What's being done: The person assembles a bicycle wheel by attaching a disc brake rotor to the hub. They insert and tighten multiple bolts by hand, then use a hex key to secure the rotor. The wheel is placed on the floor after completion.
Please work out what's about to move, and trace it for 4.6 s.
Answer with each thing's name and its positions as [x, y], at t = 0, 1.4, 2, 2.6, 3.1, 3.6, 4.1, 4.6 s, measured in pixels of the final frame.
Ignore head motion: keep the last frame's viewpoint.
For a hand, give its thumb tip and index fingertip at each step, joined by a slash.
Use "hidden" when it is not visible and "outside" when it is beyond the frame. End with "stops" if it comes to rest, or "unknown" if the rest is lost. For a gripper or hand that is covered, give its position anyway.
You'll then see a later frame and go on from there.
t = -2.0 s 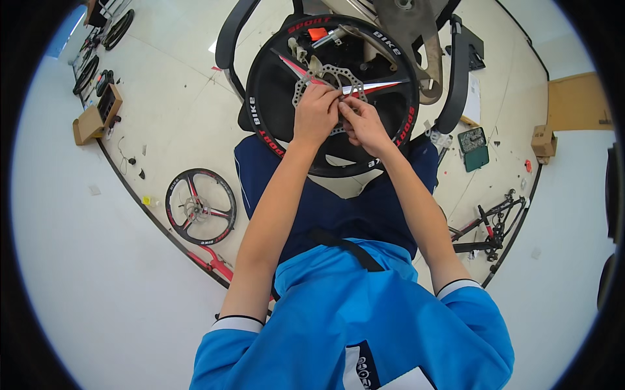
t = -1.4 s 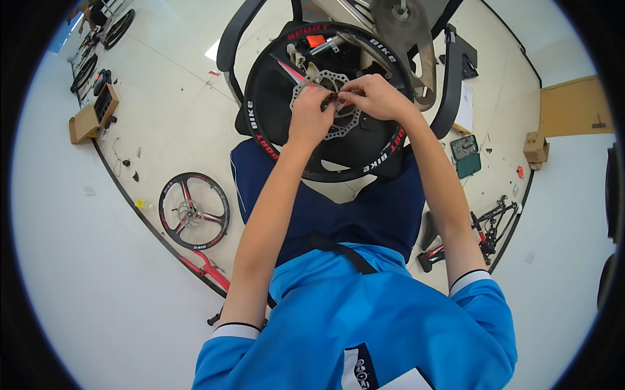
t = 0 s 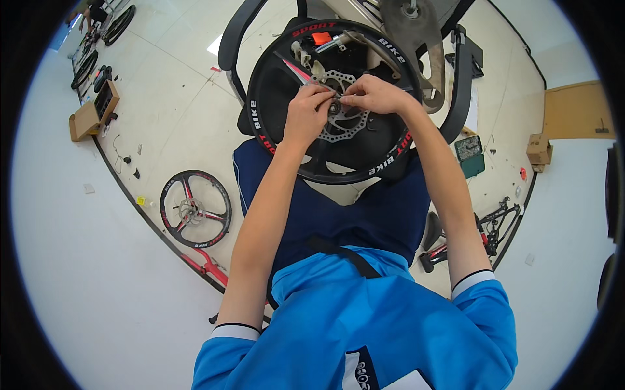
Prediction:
left hand: [329, 99]/[333, 92] [311, 83]/[310, 88] [312, 82]/[310, 87] [315, 82]/[310, 86] stops
right hand: [340, 101]/[344, 107] [364, 108]/[365, 115] [363, 109]/[364, 115] [359, 105]/[360, 102] [364, 88]/[360, 89] [357, 90]/[356, 86] [341, 104]/[344, 96] [370, 95]/[367, 90]

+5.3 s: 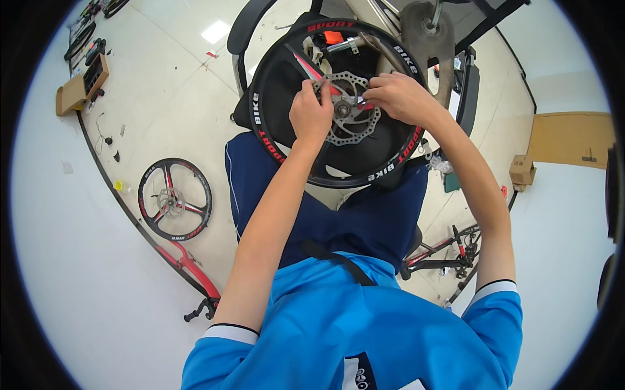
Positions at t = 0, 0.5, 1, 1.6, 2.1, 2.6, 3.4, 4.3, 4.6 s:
black L-shaped hex key: [355, 97] [354, 106] [350, 96] [350, 93] [348, 95] [346, 102] [350, 111] [412, 122] [410, 181]
left hand: [327, 83]/[316, 87] [326, 84]/[316, 88] [324, 82]/[314, 87] [328, 84]/[319, 87] [326, 84]/[318, 88] [324, 85]/[316, 90] [323, 85]/[318, 91] [313, 98]/[304, 94] [376, 154]/[372, 142]
right hand: [373, 103]/[368, 97] [367, 119]/[368, 113] [367, 111]/[365, 106] [366, 99]/[361, 92] [366, 106]/[363, 100] [358, 115]/[366, 112] [357, 122]/[368, 131] [413, 128]/[400, 138] [413, 186]/[407, 204]

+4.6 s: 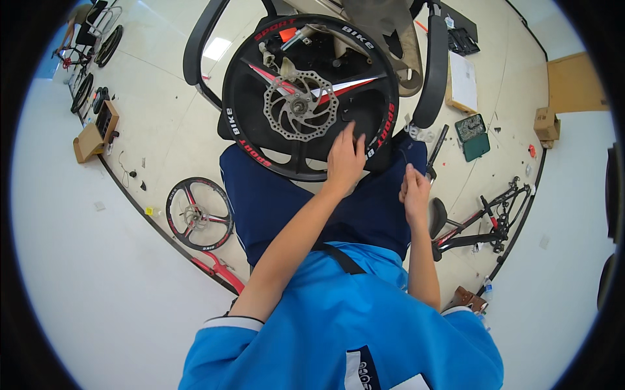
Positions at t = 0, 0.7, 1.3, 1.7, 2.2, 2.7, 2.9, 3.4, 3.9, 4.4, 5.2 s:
black L-shaped hex key: [405, 158] [389, 163] [362, 165] [362, 166] [347, 145] [341, 135] [342, 126] [331, 110] [319, 116] [316, 130] [311, 138]
small rotor bolt: hidden [351, 152] [306, 116] [305, 114] [304, 113] [307, 111] [307, 111] [307, 113] [306, 114] [309, 113] hidden
left hand: [361, 137]/[356, 126] [357, 150]/[351, 147] [307, 118]/[301, 115] [304, 118]/[301, 112] [303, 117]/[302, 112] [308, 118]/[306, 110] [307, 118]/[305, 110] [307, 117]/[304, 111] [307, 121]/[304, 113] [309, 121]/[307, 111] [311, 126]/[310, 111]
right hand: [409, 164]/[406, 184] [393, 170]/[394, 188] [366, 171]/[370, 186] [368, 172]/[372, 188] [353, 154]/[353, 169] [347, 147]/[337, 157] [340, 137]/[330, 143] [315, 113]/[315, 108] [309, 122]/[308, 114] [308, 120]/[312, 116] [303, 135]/[294, 126]

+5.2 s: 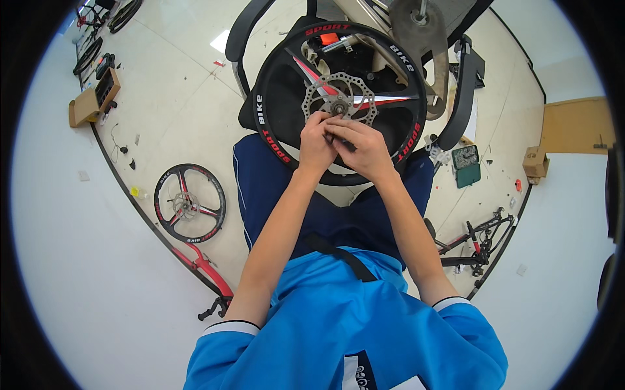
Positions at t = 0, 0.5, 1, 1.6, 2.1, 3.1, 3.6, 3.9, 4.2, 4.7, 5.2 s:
black L-shaped hex key: [344, 141] [349, 133] [338, 130] [348, 131] [347, 130] [359, 124] [351, 120] [354, 117] [356, 109] [345, 139] [349, 130]
left hand: [338, 131]/[341, 116] [334, 127]/[336, 116] [335, 128]/[336, 118] [335, 127]/[336, 118] [336, 130]/[338, 125] [328, 133]/[326, 125] [336, 120]/[336, 113] [338, 122]/[337, 114] [338, 122]/[336, 119] [340, 124]/[338, 119] [334, 122]/[332, 117]
right hand: [336, 137]/[330, 127] [341, 129]/[343, 122] [336, 133]/[333, 120] [336, 129]/[336, 119] [336, 128]/[333, 118] [353, 128]/[355, 121] [354, 126]/[354, 121] [357, 122]/[355, 115] [360, 111]/[366, 101] [342, 148]/[347, 157] [357, 139]/[365, 139]

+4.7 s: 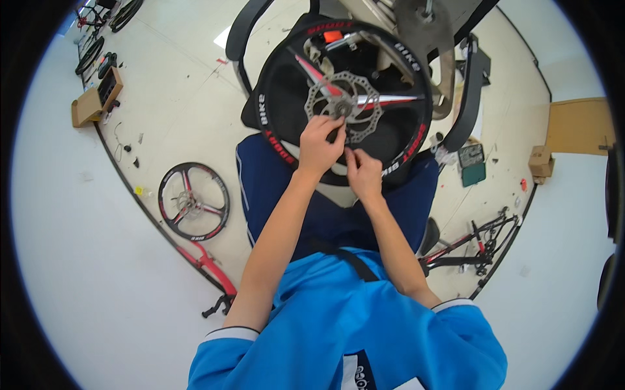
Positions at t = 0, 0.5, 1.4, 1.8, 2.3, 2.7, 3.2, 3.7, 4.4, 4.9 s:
black L-shaped hex key: [348, 139] [352, 130] [355, 128] [348, 134] [345, 137] [350, 135] [355, 133] [361, 130] hidden hidden
left hand: [343, 124]/[341, 119] [336, 123]/[334, 117] [339, 125]/[336, 124] [338, 122]/[333, 122] [344, 125]/[335, 118] [343, 125]/[338, 120] [348, 122]/[342, 130] [348, 113]/[355, 127] [342, 124]/[334, 126] [333, 126]/[325, 123]
right hand: [345, 149]/[350, 157] [360, 140]/[368, 140] [368, 133]/[371, 129] [354, 144]/[354, 148] [349, 142]/[348, 158] [319, 147]/[313, 141] [348, 142]/[346, 163] [368, 130]/[372, 146] [291, 164]/[294, 151] [291, 138]/[285, 143]

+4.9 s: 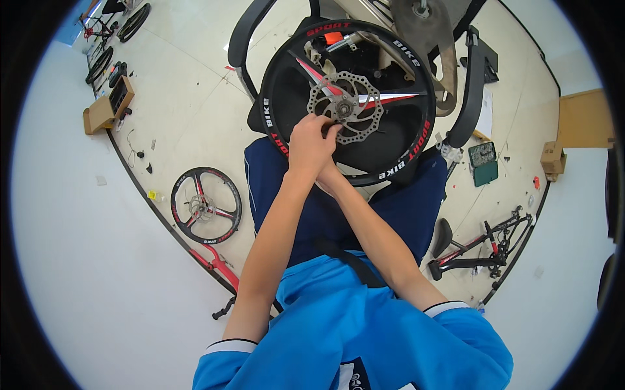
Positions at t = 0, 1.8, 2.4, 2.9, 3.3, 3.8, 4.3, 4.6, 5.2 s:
black L-shaped hex key: hidden [356, 133] [365, 106] [359, 118] [358, 129] [344, 143] [316, 168] [323, 168] hidden
left hand: [338, 126]/[330, 124] [343, 118]/[347, 130] [338, 113]/[347, 110] [340, 114]/[349, 114] [341, 116]/[348, 118] [318, 125]/[324, 134] [286, 162]/[294, 168] [296, 161]/[302, 169] [317, 108]/[317, 126]
right hand: [298, 140]/[292, 145] [368, 135]/[383, 152] [364, 109]/[380, 119] [368, 117]/[380, 127] [364, 132]/[379, 145] [365, 159]/[370, 162] [344, 136]/[346, 127] [356, 133]/[357, 128] [367, 107]/[364, 110]

